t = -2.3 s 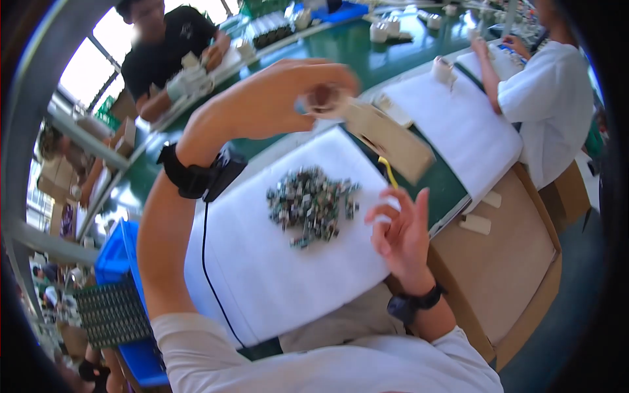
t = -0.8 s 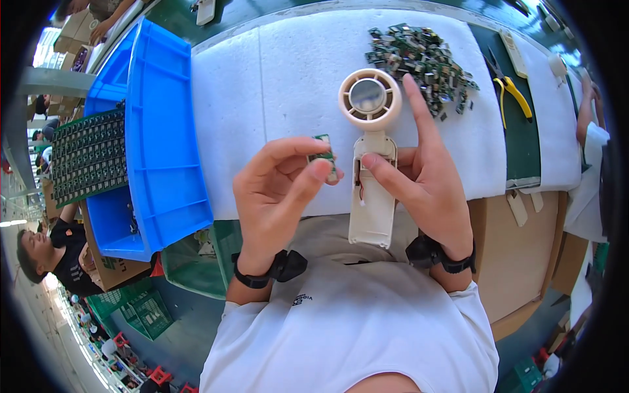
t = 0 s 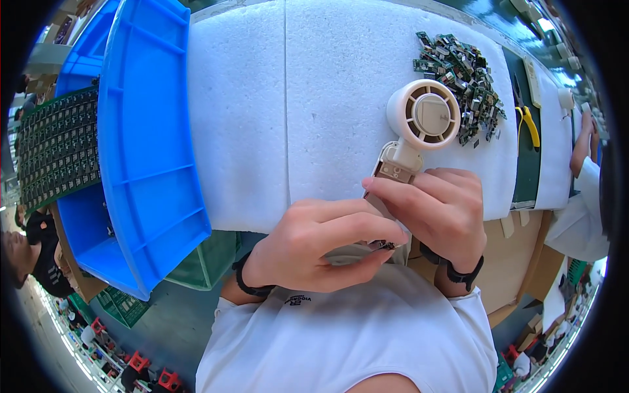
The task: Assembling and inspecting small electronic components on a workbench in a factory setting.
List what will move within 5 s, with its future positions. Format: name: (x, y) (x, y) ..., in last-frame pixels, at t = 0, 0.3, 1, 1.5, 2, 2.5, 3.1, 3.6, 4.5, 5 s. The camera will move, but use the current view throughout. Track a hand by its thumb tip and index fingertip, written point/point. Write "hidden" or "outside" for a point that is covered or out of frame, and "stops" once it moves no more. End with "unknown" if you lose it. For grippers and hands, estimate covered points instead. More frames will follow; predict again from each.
cream handheld fan with open handle: (405, 157) (403, 157) (403, 156) (404, 158) (406, 165) (396, 175) (397, 168) stops
small green circuit board: (381, 245) (382, 247) (381, 253) (331, 158) (365, 180) (365, 195) (370, 188) (368, 181) stops
left hand: (377, 252)/(397, 240) (376, 255)/(397, 240) (376, 257)/(399, 244) (338, 185)/(335, 152) (347, 187)/(360, 158) (345, 205)/(367, 178) (348, 199)/(368, 174) (349, 194)/(367, 165) (348, 200)/(367, 173) (349, 189)/(366, 161)
right hand: (394, 198)/(380, 183) (393, 188)/(393, 166) (381, 172)/(379, 156) (388, 175)/(387, 163) (390, 187)/(390, 175) (377, 203)/(383, 188) (378, 197)/(382, 179) (381, 202)/(389, 179) (371, 199)/(381, 191) (379, 188)/(391, 180)

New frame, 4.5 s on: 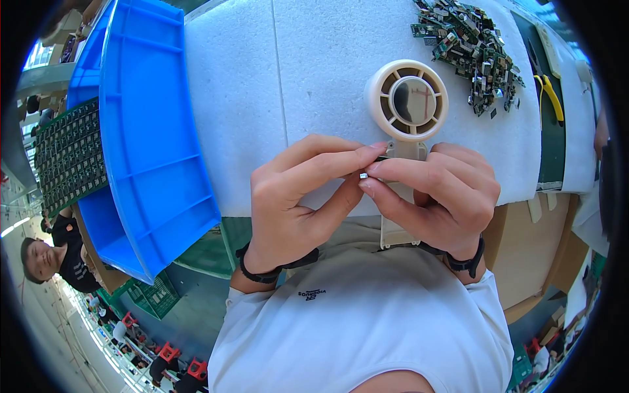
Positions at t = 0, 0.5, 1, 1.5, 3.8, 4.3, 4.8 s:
cream handheld fan with open handle: (406, 147) (404, 143) (402, 140) (401, 141) outside outside outside
left hand: (354, 181)/(371, 150) (354, 169)/(367, 137) (350, 172)/(365, 140) (353, 167)/(362, 138) outside outside outside
right hand: (377, 179)/(384, 169) (386, 166)/(396, 156) (381, 178)/(390, 160) (395, 183)/(397, 162) (473, 155)/(465, 154) (443, 162)/(446, 163) (445, 146)/(451, 149)

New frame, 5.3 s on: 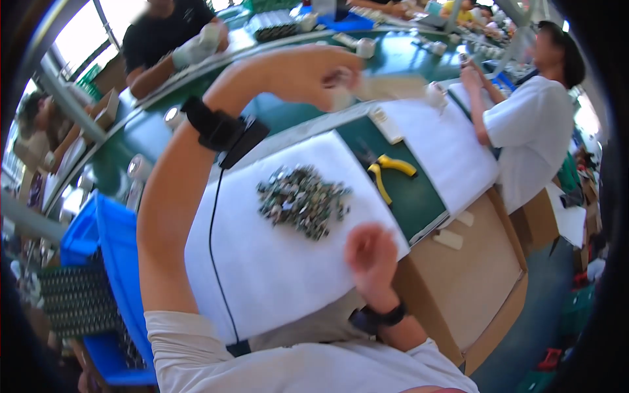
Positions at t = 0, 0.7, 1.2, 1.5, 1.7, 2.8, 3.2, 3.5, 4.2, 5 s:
cream handheld fan with open handle: (366, 90) (321, 259) (307, 266) (283, 277) (280, 280) (297, 279) (298, 279) (298, 278) stops
small green circuit board: hidden hidden (242, 191) (246, 296) (243, 298) (295, 344) (296, 344) (298, 344) (298, 343) (258, 299)
left hand: (331, 102)/(344, 87) (261, 197)/(268, 179) (241, 202)/(241, 181) (247, 300)/(249, 283) (240, 305)/(241, 291) (295, 348)/(297, 339) (295, 348)/(298, 339) (297, 348)/(300, 340) (298, 347)/(300, 338) (255, 310)/(247, 291)
right hand: (390, 237)/(349, 231) (339, 273)/(338, 213) (327, 277)/(326, 220) (304, 289)/(288, 253) (293, 301)/(273, 282) (294, 310)/(271, 303) (298, 309)/(269, 302) (287, 305)/(267, 297) (286, 299)/(269, 295) (286, 302)/(277, 296)

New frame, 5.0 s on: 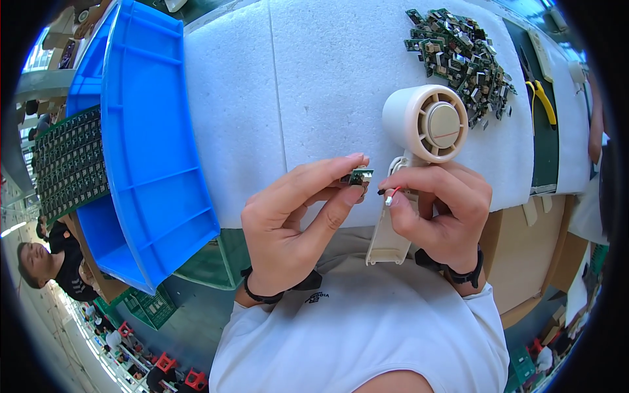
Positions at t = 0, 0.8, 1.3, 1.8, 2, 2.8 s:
small green circuit board: (360, 178) (387, 204) (391, 206) (390, 196) (386, 188) (391, 190)
left hand: (346, 194)/(349, 158) (363, 217)/(386, 185) (363, 219)/(392, 191) (367, 209)/(388, 177) (363, 204)/(382, 172) (367, 200)/(384, 175)
right hand: (398, 196)/(393, 183) (407, 208)/(409, 192) (407, 209)/(410, 193) (404, 202)/(410, 188) (405, 203)/(408, 190) (406, 195)/(411, 183)

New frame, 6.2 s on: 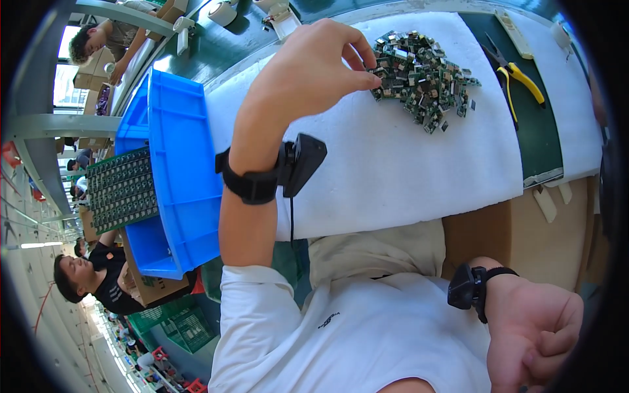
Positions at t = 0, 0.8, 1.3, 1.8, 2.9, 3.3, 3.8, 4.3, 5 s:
cream handheld fan with open handle: hidden outside outside outside (323, 163) (336, 159) (347, 158) (353, 159) (352, 171)
small green circuit board: (374, 76) (330, 171) (313, 160) (302, 157) (282, 172) (284, 175) (310, 173) (319, 181) (327, 196)
left hand: (365, 83)/(354, 65) (315, 185)/(317, 170) (311, 177)/(312, 167) (311, 163)/(299, 152) (286, 179)/(271, 159) (286, 183)/(273, 163) (309, 187)/(302, 162) (312, 192)/(308, 166) (315, 208)/(319, 188)

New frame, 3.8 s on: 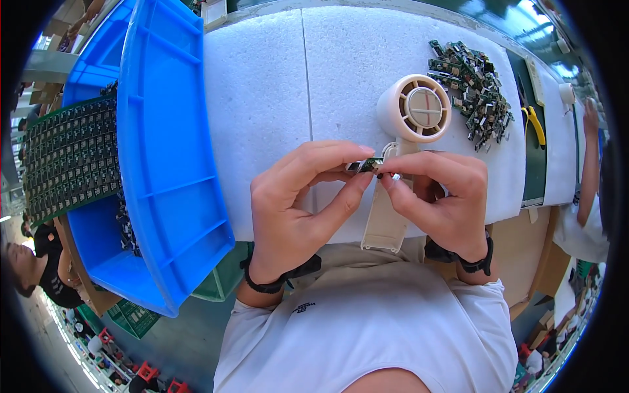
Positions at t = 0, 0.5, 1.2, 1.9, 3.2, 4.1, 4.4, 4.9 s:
cream handheld fan with open handle: (403, 155) (412, 158) (411, 172) (406, 164) (404, 165) (401, 169) (399, 165) (399, 161)
small green circuit board: (367, 165) (377, 178) (384, 198) (384, 185) (383, 186) (381, 190) (376, 187) (367, 181)
left hand: (356, 181)/(362, 150) (358, 187)/(372, 158) (359, 208)/(381, 187) (366, 200)/(377, 172) (360, 195)/(372, 174) (358, 201)/(374, 183) (351, 199)/(367, 180) (377, 221)/(350, 146)
right hand: (393, 184)/(387, 170) (400, 190)/(400, 176) (399, 200)/(399, 182) (399, 194)/(401, 181) (407, 187)/(401, 176) (393, 196)/(390, 182) (385, 193)/(384, 181) (383, 191)/(387, 175)

